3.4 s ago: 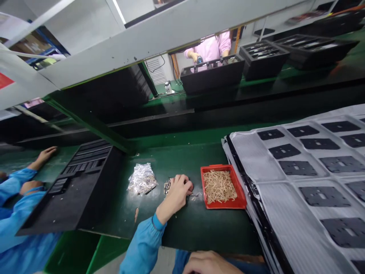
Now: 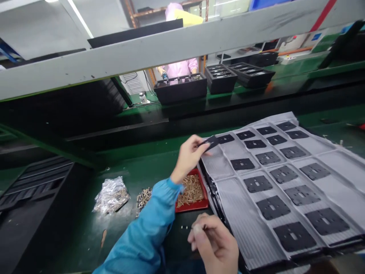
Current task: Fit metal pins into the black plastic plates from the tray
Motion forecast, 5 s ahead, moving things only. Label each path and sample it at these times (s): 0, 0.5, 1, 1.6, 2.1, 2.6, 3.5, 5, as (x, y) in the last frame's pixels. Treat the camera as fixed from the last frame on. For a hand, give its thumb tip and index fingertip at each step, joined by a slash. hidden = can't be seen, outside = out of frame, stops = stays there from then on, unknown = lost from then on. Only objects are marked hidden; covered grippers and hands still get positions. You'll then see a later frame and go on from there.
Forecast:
black plastic plate: (209, 143) (169, 206) (170, 208) (170, 211) (171, 214) (169, 227) (165, 213) (170, 220)
left hand: (208, 145)/(205, 147) (172, 206)/(175, 203) (171, 209)/(175, 205) (171, 213)/(177, 207) (165, 207)/(172, 210) (163, 214)/(167, 224) (154, 204)/(162, 211) (171, 223)/(177, 217)
right hand: (194, 225)/(191, 234) (179, 205)/(180, 210) (177, 206)/(178, 212) (177, 208)/(177, 215) (178, 212)/(179, 212) (178, 223)/(176, 233) (177, 226)/(174, 225) (177, 215)/(181, 222)

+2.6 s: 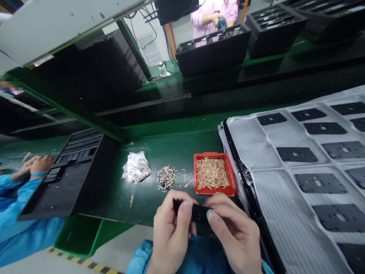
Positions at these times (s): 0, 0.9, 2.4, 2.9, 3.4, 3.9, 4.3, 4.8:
black plastic plate: (195, 212) (190, 195) (194, 202) (194, 205) (194, 206) (193, 214) (195, 216) (197, 222)
left hand: (189, 198)/(192, 208) (178, 185)/(185, 193) (195, 205)/(201, 199) (195, 208)/(202, 202) (191, 206)/(201, 205) (187, 204)/(199, 209) (186, 200)/(194, 216) (182, 202)/(204, 219)
right hand: (206, 211)/(203, 221) (202, 210)/(199, 210) (203, 200)/(207, 208) (203, 202)/(207, 210) (200, 204)/(205, 213) (201, 209)/(202, 215) (210, 212)/(212, 206) (216, 219)/(216, 229)

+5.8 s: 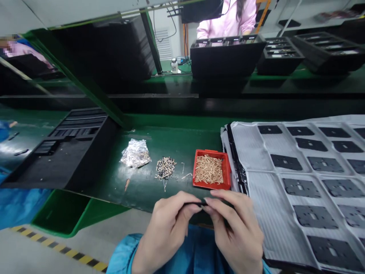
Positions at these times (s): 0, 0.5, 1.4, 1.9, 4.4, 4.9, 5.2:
black plastic plate: (197, 205) (198, 233) (225, 118) stops
black plastic plate: (270, 129) (270, 129) (270, 129) (270, 129) (270, 129) (255, 164) (237, 207)
left hand: (195, 202)/(203, 208) (199, 241)/(210, 226) (191, 132)/(188, 127) (187, 166)/(182, 174) (266, 143)/(260, 140) (281, 123)/(279, 119) (225, 229)/(241, 220)
right hand: (214, 205)/(207, 204) (219, 242)/(215, 237) (190, 213)/(184, 210) (197, 208)/(191, 208) (253, 229)/(238, 225) unknown

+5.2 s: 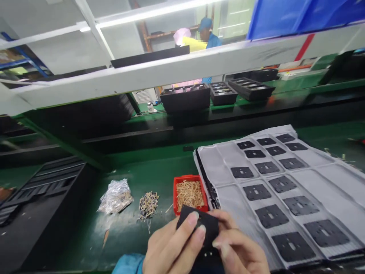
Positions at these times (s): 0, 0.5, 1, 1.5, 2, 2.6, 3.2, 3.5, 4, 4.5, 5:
black plastic plate: (200, 227) (182, 228) (180, 226) (180, 227) (178, 226) (177, 225) (172, 238) (173, 244) (167, 247) outside outside
left hand: (187, 251)/(199, 237) (178, 234)/(180, 218) (177, 234)/(180, 221) (172, 230)/(178, 225) (171, 227)/(177, 227) (166, 216)/(174, 226) (174, 227)/(171, 229) (182, 230)/(176, 230) (172, 250)/(174, 245) outside/(163, 272) outside

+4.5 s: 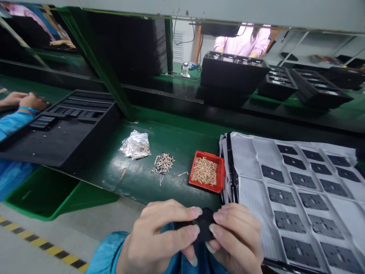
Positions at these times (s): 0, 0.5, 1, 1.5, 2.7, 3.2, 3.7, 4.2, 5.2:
black plastic plate: (200, 225) (206, 230) (210, 164) (213, 128) stops
small bunch of metal pins: hidden hidden hidden hidden (195, 182) (196, 185) (194, 186) (207, 187) (330, 263)
left hand: (193, 234)/(205, 224) (200, 243)/(211, 257) (209, 115)/(205, 111) (181, 174)/(178, 178) (199, 185)/(197, 182) (200, 185)/(199, 187) (190, 184)/(193, 184) (149, 158)/(151, 160) (293, 167)/(287, 162)
right hand: (218, 238)/(213, 237) (224, 234)/(211, 245) (203, 207)/(200, 204) (191, 208)/(188, 213) (202, 197)/(193, 189) (199, 196)/(193, 194) (200, 196)/(191, 193) (205, 194)/(201, 187) (338, 268)/(326, 268)

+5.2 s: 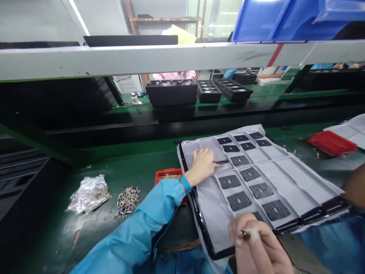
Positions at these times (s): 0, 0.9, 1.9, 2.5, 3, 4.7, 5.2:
black plastic plate: (221, 162) (164, 218) (165, 221) (157, 237) (161, 238) outside outside
left hand: (224, 159)/(221, 156) (164, 221)/(164, 217) (151, 208)/(155, 219) (167, 225)/(158, 233) (151, 234)/(158, 238) unknown
right hand: (250, 234)/(244, 239) (169, 216)/(170, 220) (178, 213)/(179, 209) (175, 239)/(170, 249) (178, 231)/(168, 229) outside outside

